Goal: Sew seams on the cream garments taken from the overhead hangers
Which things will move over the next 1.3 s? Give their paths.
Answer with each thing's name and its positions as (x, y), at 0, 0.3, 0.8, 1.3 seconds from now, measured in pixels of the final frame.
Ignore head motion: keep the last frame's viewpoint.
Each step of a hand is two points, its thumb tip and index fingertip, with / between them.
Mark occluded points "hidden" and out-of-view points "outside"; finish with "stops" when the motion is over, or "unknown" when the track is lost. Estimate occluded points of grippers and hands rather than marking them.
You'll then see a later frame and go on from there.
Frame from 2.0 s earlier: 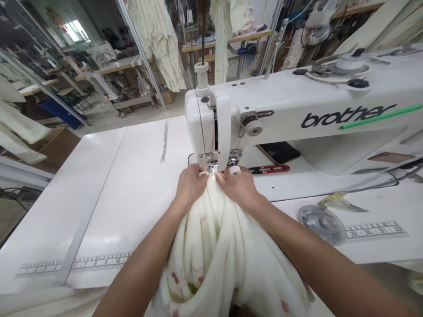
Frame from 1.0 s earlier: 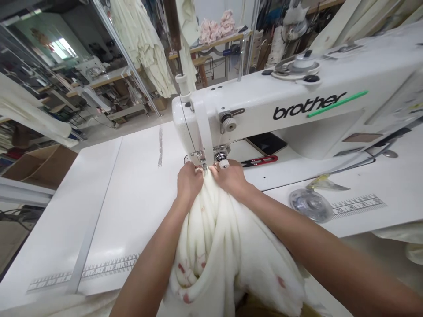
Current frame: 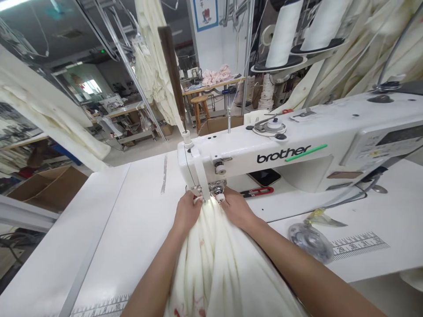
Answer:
cream garment with pink print: (221, 269) (217, 260) (219, 255) outside
left hand: (199, 198)/(200, 196) (199, 199)/(201, 198) (199, 198)/(201, 199) (189, 264)/(197, 267)
right hand: (219, 191)/(215, 196) (219, 192)/(215, 196) (216, 202)/(216, 201) (217, 247)/(217, 241)

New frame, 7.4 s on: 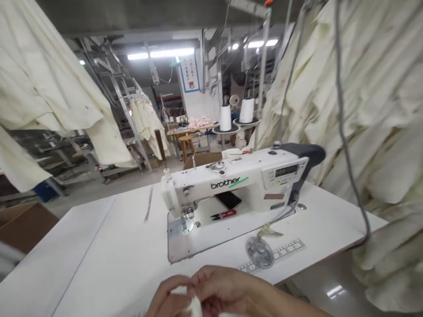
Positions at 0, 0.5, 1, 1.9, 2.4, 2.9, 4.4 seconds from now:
cream garment with pink print: (195, 308) outside (175, 305) (188, 301) (185, 283) (186, 295) (177, 247)
right hand: (195, 303)/(192, 303) (174, 285)/(181, 290) (183, 238)/(183, 244) (191, 225)/(191, 226) (194, 223)/(191, 223) (193, 222)/(192, 224) (192, 213)/(191, 217)

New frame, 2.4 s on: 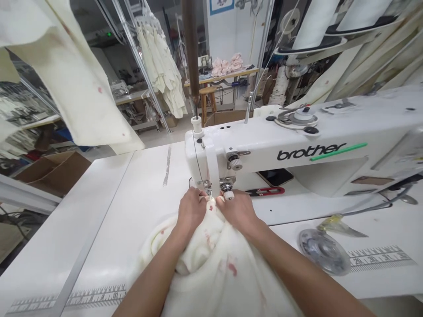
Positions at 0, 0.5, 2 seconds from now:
cream garment with pink print: (215, 264) (215, 275) (203, 221)
right hand: (224, 198)/(220, 197) (223, 195)/(221, 197) (225, 187)/(221, 190)

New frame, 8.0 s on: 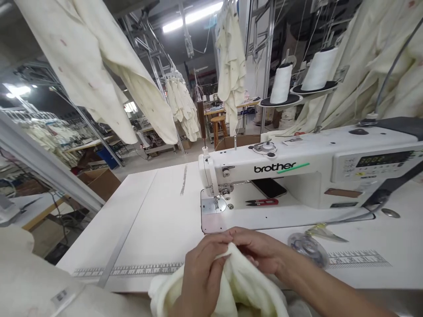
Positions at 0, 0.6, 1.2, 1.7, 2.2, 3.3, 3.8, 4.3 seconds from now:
cream garment with pink print: (231, 289) (222, 282) (222, 263) (226, 268) (226, 266) (224, 274) (227, 257) (227, 254)
left hand: (219, 253)/(230, 253) (213, 234)/(209, 220) (216, 211)/(214, 213) (213, 207)/(215, 209) (212, 206)/(214, 207) stops

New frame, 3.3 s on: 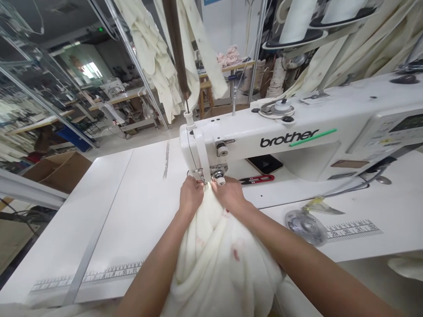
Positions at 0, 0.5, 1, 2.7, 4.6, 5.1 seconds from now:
cream garment with pink print: (218, 260) (221, 244) (221, 241) hidden hidden hidden
right hand: (215, 181)/(216, 184) (219, 179)/(218, 184) (222, 176)/(219, 184) unknown

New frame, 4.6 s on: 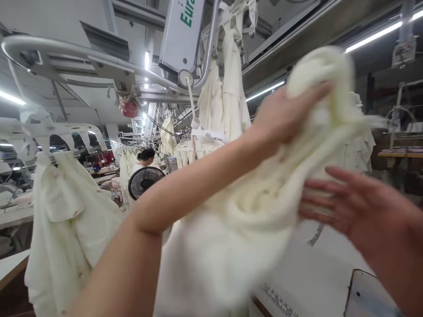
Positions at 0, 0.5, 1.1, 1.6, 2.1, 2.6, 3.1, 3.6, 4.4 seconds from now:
cream garment with pink print: (264, 203) (284, 269) outside outside outside outside outside outside outside
left hand: (276, 98)/(290, 143) (261, 237)/(264, 218) outside outside outside outside (388, 314)/outside (390, 312)/outside (387, 307)/(393, 313)

